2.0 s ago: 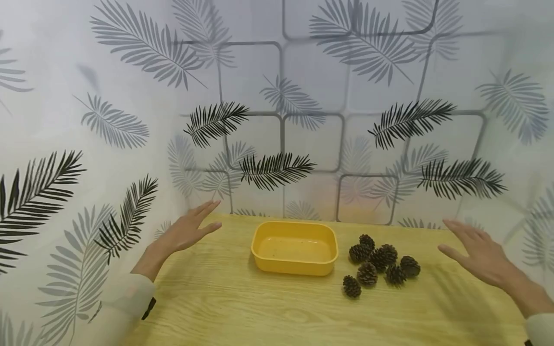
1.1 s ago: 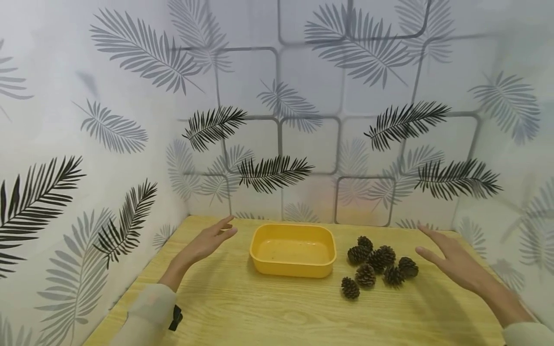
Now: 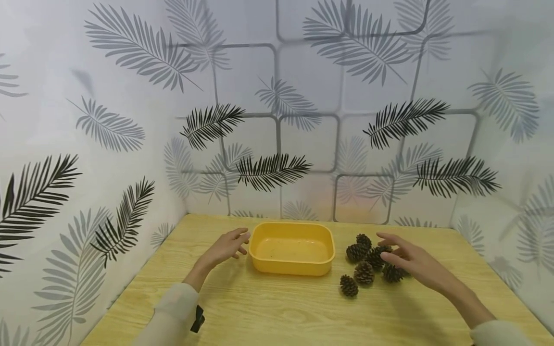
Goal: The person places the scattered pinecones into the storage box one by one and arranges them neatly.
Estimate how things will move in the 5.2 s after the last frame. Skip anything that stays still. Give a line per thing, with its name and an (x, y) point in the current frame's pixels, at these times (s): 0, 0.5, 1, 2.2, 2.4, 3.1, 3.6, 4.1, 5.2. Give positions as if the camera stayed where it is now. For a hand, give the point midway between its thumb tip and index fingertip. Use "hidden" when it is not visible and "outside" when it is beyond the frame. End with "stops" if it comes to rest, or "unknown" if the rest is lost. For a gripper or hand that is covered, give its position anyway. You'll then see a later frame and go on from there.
small brown pinecone: (348, 285) (348, 285) (348, 285) (347, 284) (346, 285) (348, 270) (349, 255) (345, 240) (315, 224)
right hand: (372, 237) (357, 249) (345, 261) (336, 277) (336, 275) (337, 260) (338, 245) (336, 232) (308, 219)

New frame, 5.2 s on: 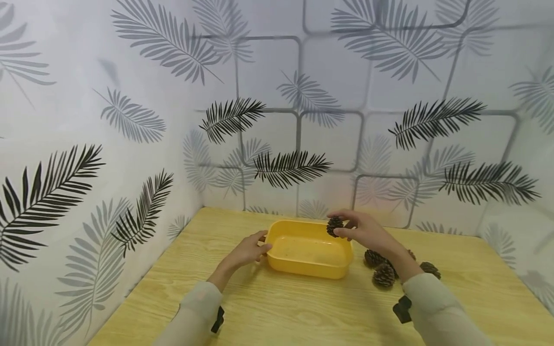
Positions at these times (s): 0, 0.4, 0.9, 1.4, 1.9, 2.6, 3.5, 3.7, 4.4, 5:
small brown pinecone: (335, 226) (325, 223) (312, 219) (302, 221) (291, 226) (290, 232) (285, 236) (280, 237) stops
right hand: (327, 219) (319, 217) (306, 214) (298, 214) (287, 219) (287, 224) (282, 227) (284, 227) (294, 227) (297, 225)

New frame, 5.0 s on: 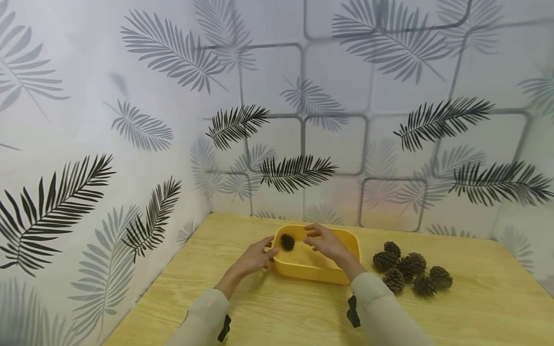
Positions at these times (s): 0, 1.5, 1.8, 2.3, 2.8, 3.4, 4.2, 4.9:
right hand: (304, 229) (309, 226) (312, 224) (325, 225) (338, 225) (353, 224) (371, 226) (380, 238)

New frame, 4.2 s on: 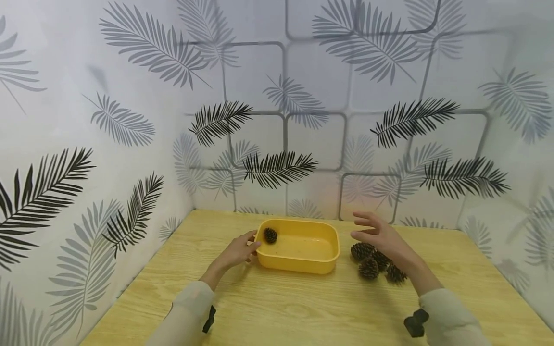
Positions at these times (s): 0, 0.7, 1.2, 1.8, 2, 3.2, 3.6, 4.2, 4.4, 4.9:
right hand: (348, 219) (356, 230) (357, 235) (355, 243) (355, 245) (350, 260) (352, 262) (353, 262) (352, 261) (352, 258)

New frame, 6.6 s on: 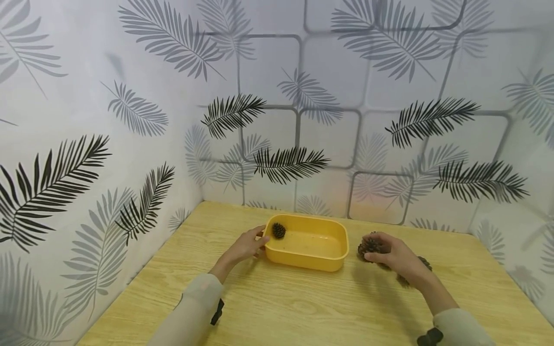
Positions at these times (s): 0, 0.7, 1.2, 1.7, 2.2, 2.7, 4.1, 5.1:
brown pinecone: (372, 247) (364, 240) (352, 234) (345, 229) (335, 226) (324, 224) (300, 234) (288, 233)
right hand: (357, 240) (352, 231) (341, 226) (334, 222) (324, 218) (315, 217) (292, 225) (281, 226)

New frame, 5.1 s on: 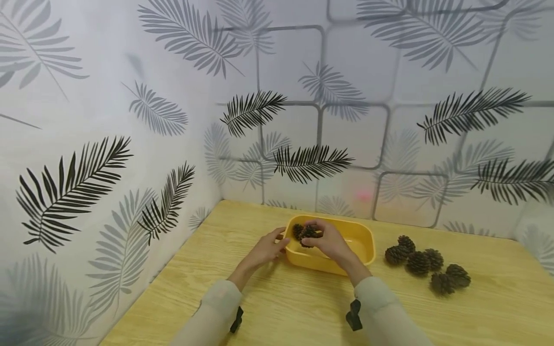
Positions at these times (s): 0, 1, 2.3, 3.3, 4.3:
brown pinecone: (309, 235) (303, 241) (299, 247) stops
right hand: (302, 227) (296, 234) (295, 239) (305, 234) (343, 226)

